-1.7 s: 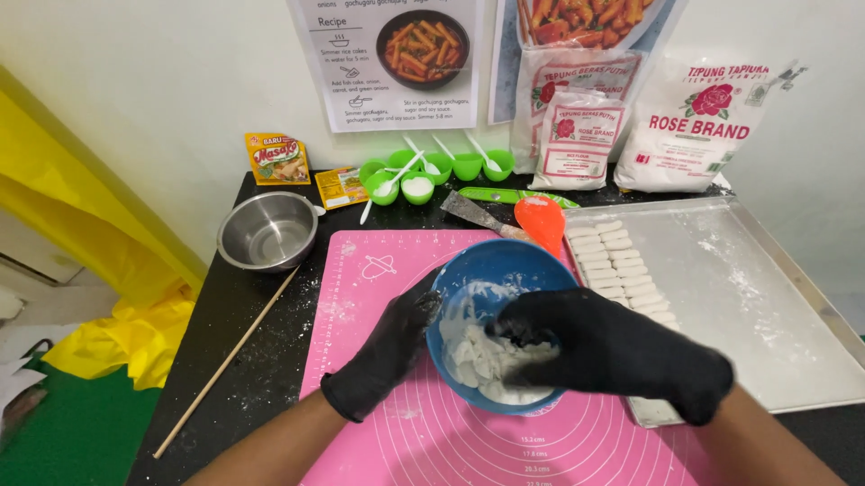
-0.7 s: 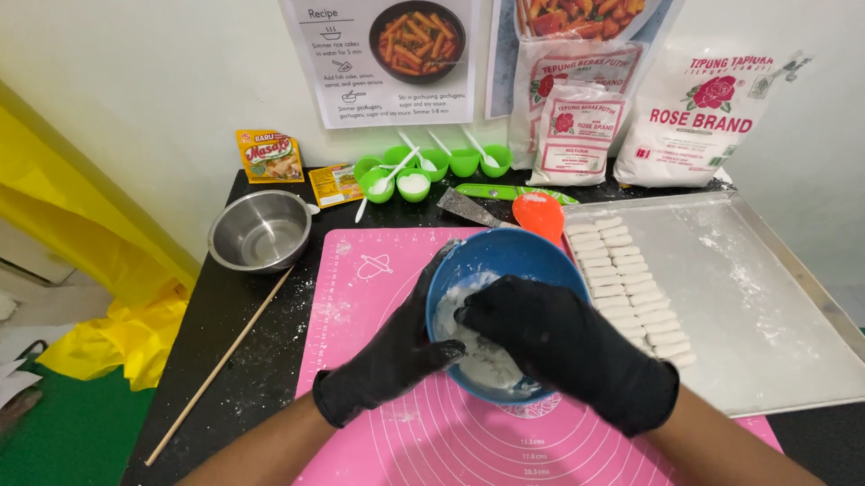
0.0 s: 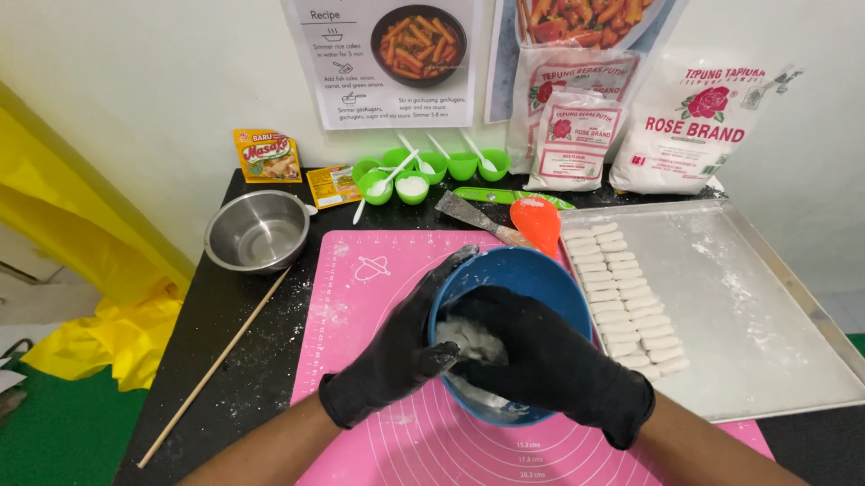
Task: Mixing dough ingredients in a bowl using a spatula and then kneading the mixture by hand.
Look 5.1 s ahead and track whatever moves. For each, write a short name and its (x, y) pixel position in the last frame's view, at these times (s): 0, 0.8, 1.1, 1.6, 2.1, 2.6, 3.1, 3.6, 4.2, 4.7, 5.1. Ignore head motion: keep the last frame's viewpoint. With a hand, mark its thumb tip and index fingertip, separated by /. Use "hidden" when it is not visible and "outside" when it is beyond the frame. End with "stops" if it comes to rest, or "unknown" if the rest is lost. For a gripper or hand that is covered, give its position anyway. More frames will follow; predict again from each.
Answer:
blue mixing bowl: (510, 336) (509, 333) (510, 328) (514, 337) (510, 330) (508, 329) (505, 322) (508, 321) (516, 337) (505, 315) (502, 313)
white dough lump: (476, 348) (464, 357) (470, 349) (468, 355) (479, 367) (476, 351) (472, 341) (485, 337) (489, 350) (482, 346) (471, 340)
left hand: (454, 351)/(465, 256) (443, 339)/(454, 250) (454, 336)/(457, 250) (458, 357)/(467, 259) (457, 341)/(462, 253) (454, 340)/(459, 253) (456, 336)/(452, 252) (463, 342)/(452, 251) (484, 369)/(467, 260) (447, 319)/(448, 252) (446, 310)/(445, 249)
right hand: (457, 366)/(450, 323) (483, 364)/(460, 319) (459, 354)/(464, 301) (473, 340)/(465, 304) (463, 373)/(447, 352) (493, 367)/(488, 371) (474, 352)/(467, 285) (514, 307)/(505, 274) (506, 317)/(498, 310) (497, 330)/(498, 325) (464, 359)/(466, 321)

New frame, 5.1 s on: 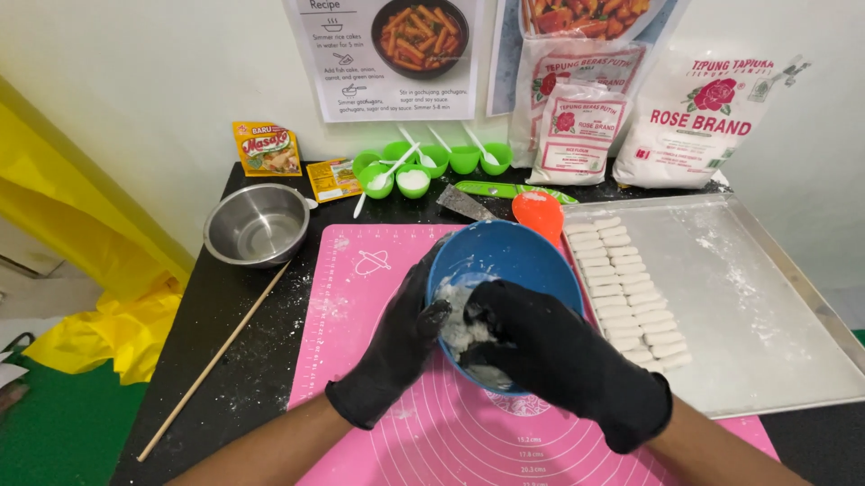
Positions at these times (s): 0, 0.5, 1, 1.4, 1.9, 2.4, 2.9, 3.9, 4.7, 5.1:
blue mixing bowl: (504, 308) (510, 310) (508, 332) (516, 335) (507, 332) (505, 327) (501, 316) (512, 314) (509, 327) (510, 330)
white dough lump: (473, 335) (482, 333) (469, 348) (488, 371) (495, 354) (486, 354) (465, 335) (471, 323) (467, 347) (469, 359)
left hand: (447, 305)/(447, 243) (447, 318)/(460, 245) (446, 330)/(465, 254) (461, 331)/(483, 248) (447, 325)/(471, 253) (442, 299)/(460, 257) (444, 303)/(453, 248) (451, 315)/(459, 242) (429, 312)/(469, 253) (437, 305)/(468, 252)
right hand: (466, 354)/(468, 315) (485, 316)/(472, 274) (459, 374)/(443, 315) (486, 400)/(443, 344) (522, 377)/(509, 373) (525, 366)/(500, 344) (485, 348)/(493, 291) (465, 348)/(456, 297) (472, 368)/(446, 320) (470, 380)/(449, 338)

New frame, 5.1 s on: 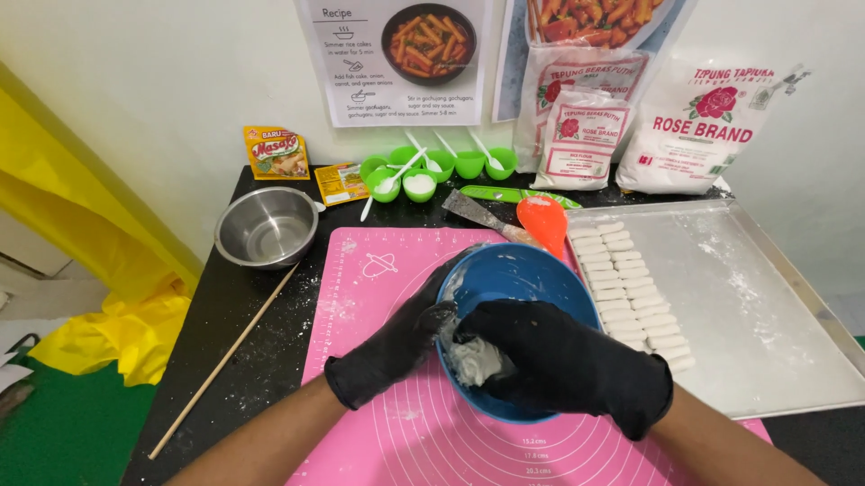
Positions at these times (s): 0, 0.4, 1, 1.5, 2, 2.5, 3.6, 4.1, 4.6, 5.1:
blue mixing bowl: (518, 332) (520, 333) (520, 336) (508, 324) (499, 321) (501, 321) (506, 331) (506, 335) (511, 337) (522, 307)
white dough lump: (477, 360) (477, 360) (496, 377) (479, 312) (482, 355) (472, 347) (478, 358) (475, 369) (490, 380) (508, 343)
left hand: (447, 307)/(475, 255) (451, 310)/(475, 257) (453, 320)/(479, 255) (442, 294)/(463, 248) (430, 298)/(455, 248) (427, 303)/(450, 252) (443, 323)/(464, 249) (443, 317)/(464, 254) (442, 316)/(465, 256) (470, 338)/(461, 253)
right hand: (478, 382)/(457, 340) (475, 374)/(448, 324) (494, 398)/(459, 353) (484, 339)/(475, 292) (491, 371)/(472, 340) (494, 364)/(461, 306) (464, 363)/(457, 341) (475, 400)/(445, 351) (481, 402)/(466, 376) (475, 309)/(483, 308)

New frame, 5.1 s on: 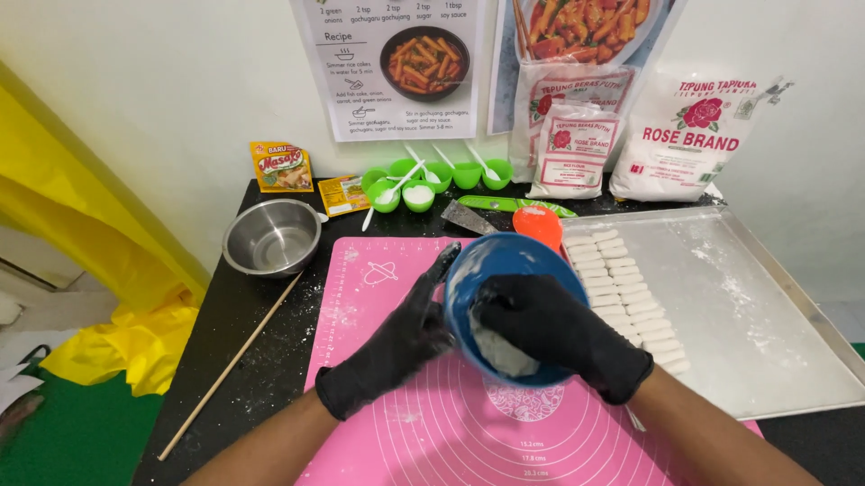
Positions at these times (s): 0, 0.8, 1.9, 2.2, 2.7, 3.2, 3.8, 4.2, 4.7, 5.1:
blue mixing bowl: (515, 311) (506, 308) (502, 321) (500, 307) (502, 323) (490, 322) (491, 315) (505, 308) (494, 316) (494, 325)
white dough lump: (503, 346) (467, 308) (459, 341) (461, 321) (463, 336) (461, 345) (454, 339) (456, 314) (455, 335) (461, 343)
left hand: (466, 340)/(457, 259) (451, 320)/(450, 250) (438, 301)/(449, 252) (450, 303)/(459, 251) (449, 319)/(457, 245) (443, 295)/(455, 245) (477, 305)/(465, 253) (463, 304)/(449, 244) (452, 293)/(453, 242) (432, 295)/(458, 253)
right hand: (470, 313)/(478, 312) (460, 322)/(463, 275) (482, 358)/(459, 338) (455, 336)/(458, 297) (445, 330)/(441, 311) (474, 350)/(466, 358) (456, 356)/(448, 292) (451, 326)/(457, 279) (457, 347)/(445, 294) (471, 362)/(455, 345)

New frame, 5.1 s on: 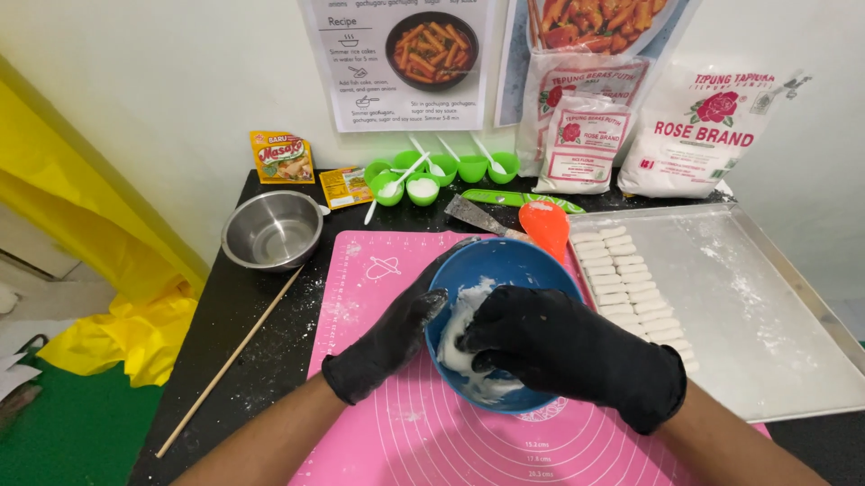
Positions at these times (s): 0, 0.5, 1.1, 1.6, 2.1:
white dough lump: (470, 343) (462, 338) (459, 319) (457, 357) (470, 348)
left hand: (442, 294)/(467, 250) (458, 307)/(464, 242) (445, 294)/(462, 241) (446, 294)/(464, 245) (447, 301)/(471, 247)
right hand: (480, 363)/(464, 345) (476, 354)/(460, 299) (462, 328)/(459, 280) (477, 365)/(435, 346) (476, 327)/(457, 311)

